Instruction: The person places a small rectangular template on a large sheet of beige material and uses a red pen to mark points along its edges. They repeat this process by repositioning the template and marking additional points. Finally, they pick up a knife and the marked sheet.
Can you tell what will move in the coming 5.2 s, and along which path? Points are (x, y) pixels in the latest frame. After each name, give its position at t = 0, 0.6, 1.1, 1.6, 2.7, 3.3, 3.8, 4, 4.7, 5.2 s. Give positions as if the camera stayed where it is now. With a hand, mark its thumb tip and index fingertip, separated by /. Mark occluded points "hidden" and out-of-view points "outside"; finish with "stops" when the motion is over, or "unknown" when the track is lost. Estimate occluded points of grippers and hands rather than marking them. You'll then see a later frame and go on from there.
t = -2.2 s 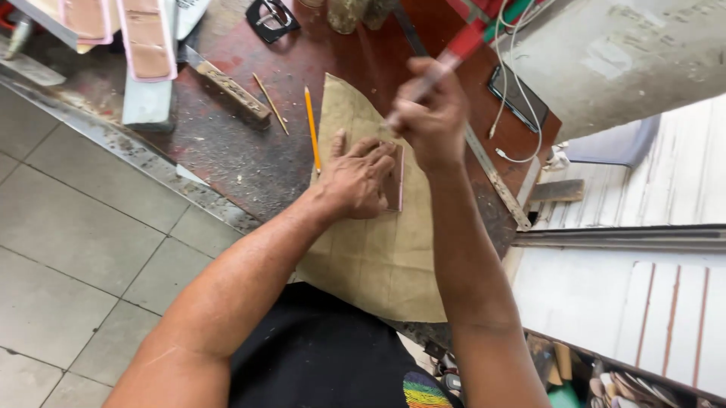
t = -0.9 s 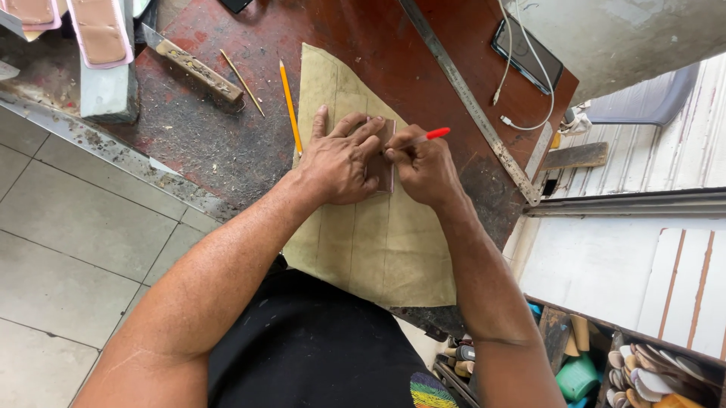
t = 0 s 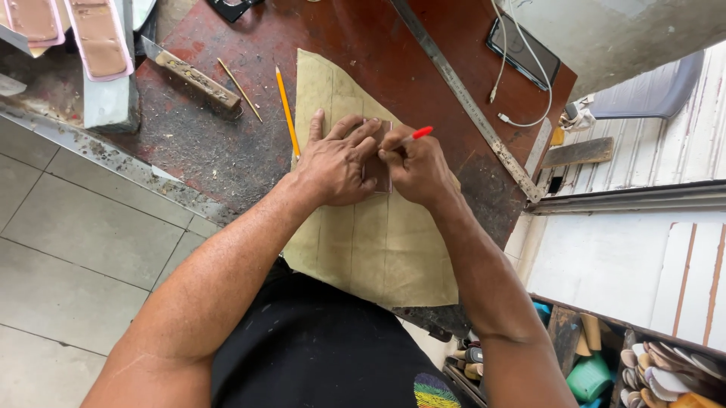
red pen: (406, 139) (459, 147) (459, 147) (450, 159) (428, 154) (428, 153) (424, 94) (380, 112) (190, 7) outside
short brown template with pink edges: (378, 160) (378, 158) (378, 157) (334, 162) (245, 155) (237, 150) (224, 144) (224, 176) (37, 39) (36, 26)
wooden-handled knife: (193, 79) (193, 79) (193, 79) (193, 79) (193, 79) (193, 79) (193, 79) (193, 79) (193, 79) (221, 105)
left hand: (372, 182)/(369, 152) (382, 183)/(391, 130) (382, 186)/(385, 117) (322, 167)/(330, 144) (232, 146)/(227, 113) (221, 138)/(221, 104) (202, 131)/(190, 105) (200, 162)/(171, 137) outside (11, 121)/outside
right hand: (384, 153)/(384, 154) (438, 141)/(446, 142) (441, 144)/(449, 140) (421, 157)/(431, 158) (388, 155)/(393, 154) (390, 157)/(393, 156) (407, 135)/(423, 109) (374, 161)/(387, 132) (162, 32)/(173, 14) (206, 121)/(197, 90)

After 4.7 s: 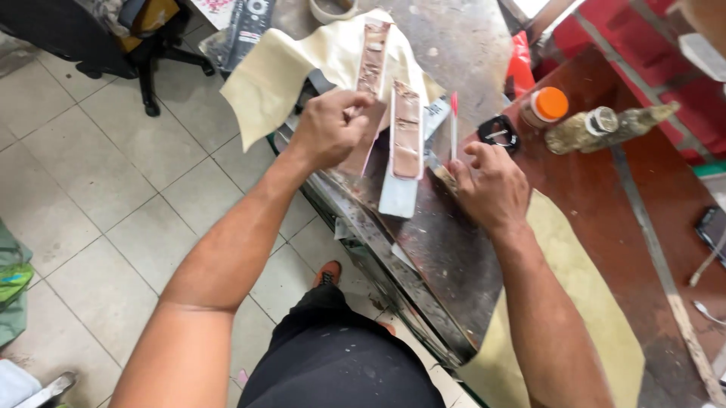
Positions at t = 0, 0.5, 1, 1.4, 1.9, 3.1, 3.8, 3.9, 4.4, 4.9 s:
red pen: (454, 130) (450, 97) (450, 97) (450, 97) (450, 97) (450, 97) (450, 97) (450, 97) (450, 97) hidden
large beige sheet: (561, 317) (561, 317) (561, 317) (561, 317) (561, 317) (562, 345) (558, 347) (557, 348) (563, 348) (602, 374)
wooden-handled knife: (445, 178) (458, 216) (397, 332) (419, 395) outside outside outside outside outside outside
gray sharpening stone: (400, 185) (400, 185) (400, 185) (400, 185) (400, 185) (400, 185) (408, 149) (396, 153) (428, 200) outside
yellow pencil: (512, 237) (512, 237) (512, 237) (512, 237) (512, 237) (511, 229) (482, 229) stops
long brown template with pink edges: (406, 130) (406, 130) (406, 130) (406, 130) (406, 130) (406, 130) (438, 124) (424, 137) (424, 137) hidden
left hand: (365, 118)/(372, 103) (335, 195)/(336, 187) (395, 322)/(394, 317) (418, 380)/(421, 373) outside (527, 325)/(527, 281) (408, 191)/(394, 177) (385, 167)/(383, 171) (389, 249)/(401, 226) outside
right hand: (453, 161)/(468, 151) (451, 230)/(460, 209) (402, 346)/(409, 337) outside/(423, 389) outside outside outside outside outside outside

